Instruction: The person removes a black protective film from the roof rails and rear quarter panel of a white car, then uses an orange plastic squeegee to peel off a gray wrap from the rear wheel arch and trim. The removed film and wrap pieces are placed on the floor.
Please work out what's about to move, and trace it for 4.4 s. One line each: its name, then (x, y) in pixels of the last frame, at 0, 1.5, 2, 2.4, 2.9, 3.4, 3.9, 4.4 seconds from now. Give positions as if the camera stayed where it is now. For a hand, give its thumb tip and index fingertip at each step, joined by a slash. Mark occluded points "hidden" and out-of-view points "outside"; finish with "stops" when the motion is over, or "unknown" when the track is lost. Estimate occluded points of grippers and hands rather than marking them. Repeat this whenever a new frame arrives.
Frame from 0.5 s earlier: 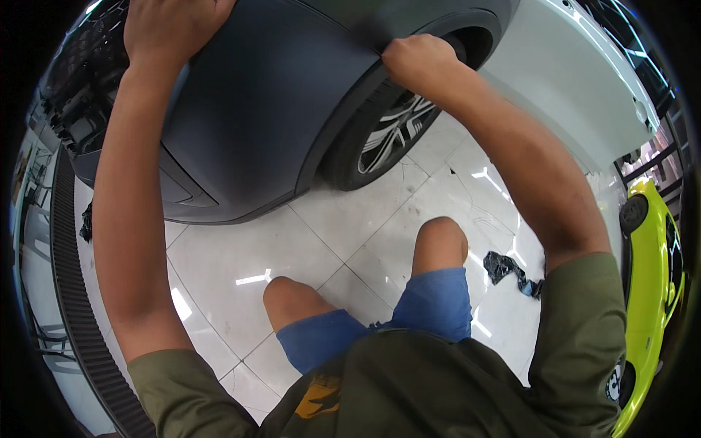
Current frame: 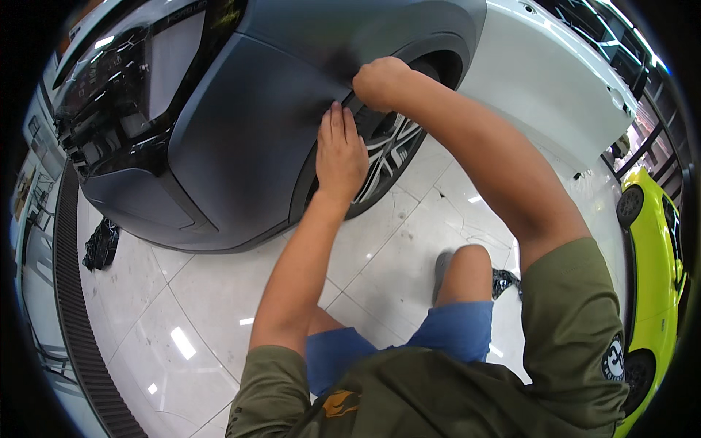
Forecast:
orange plastic pry tool: hidden (374, 59) (413, 34) (393, 38) (406, 52) (379, 41) (413, 57) (469, 112)
curved dark gray wheel arch trim: (421, 47) (421, 47) (421, 47) (424, 50) (441, 43) (416, 51) (414, 104) (441, 165)
left hand: (361, 139)/(351, 109) (368, 111)/(358, 94) (385, 100)/(377, 75) (382, 84)/(377, 74) (381, 77)/(375, 71) (378, 83)/(374, 80) (377, 135)/(362, 121) (390, 236)/(384, 223)
right hand: (379, 95)/(377, 94) (369, 59)/(373, 58) (405, 28)/(401, 35) (385, 41)/(390, 41) (414, 34)/(408, 38) (371, 48)/(381, 43) (403, 61)/(412, 59) (454, 110)/(457, 103)

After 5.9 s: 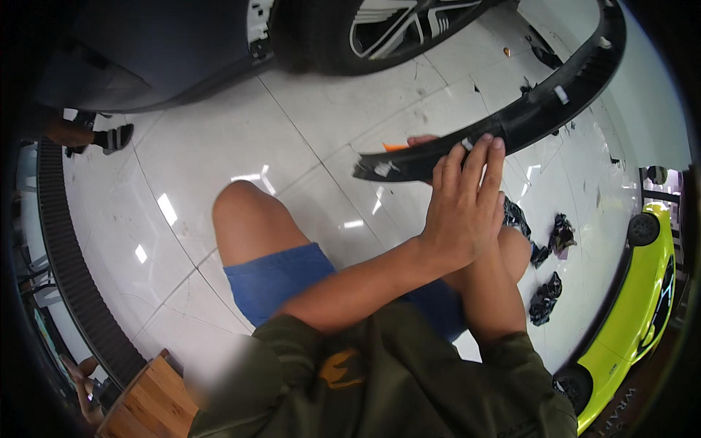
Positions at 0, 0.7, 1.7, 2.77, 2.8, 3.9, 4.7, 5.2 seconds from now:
orange plastic pry tool: (396, 147) (402, 141) hidden (473, 88) (474, 89) (451, 60) stops
curved dark gray wheel arch trim: (537, 114) (558, 134) hidden hidden hidden outside outside (524, 8)
left hand: (495, 193)/(494, 139) (523, 206)/(529, 152) unknown
right hand: (434, 156)/(419, 145) (484, 143)/(440, 136) (464, 146)/(455, 140) (482, 84)/(481, 88) (480, 78)/(479, 83) outside (486, 26)/(481, 23) (469, 22)/(461, 23)

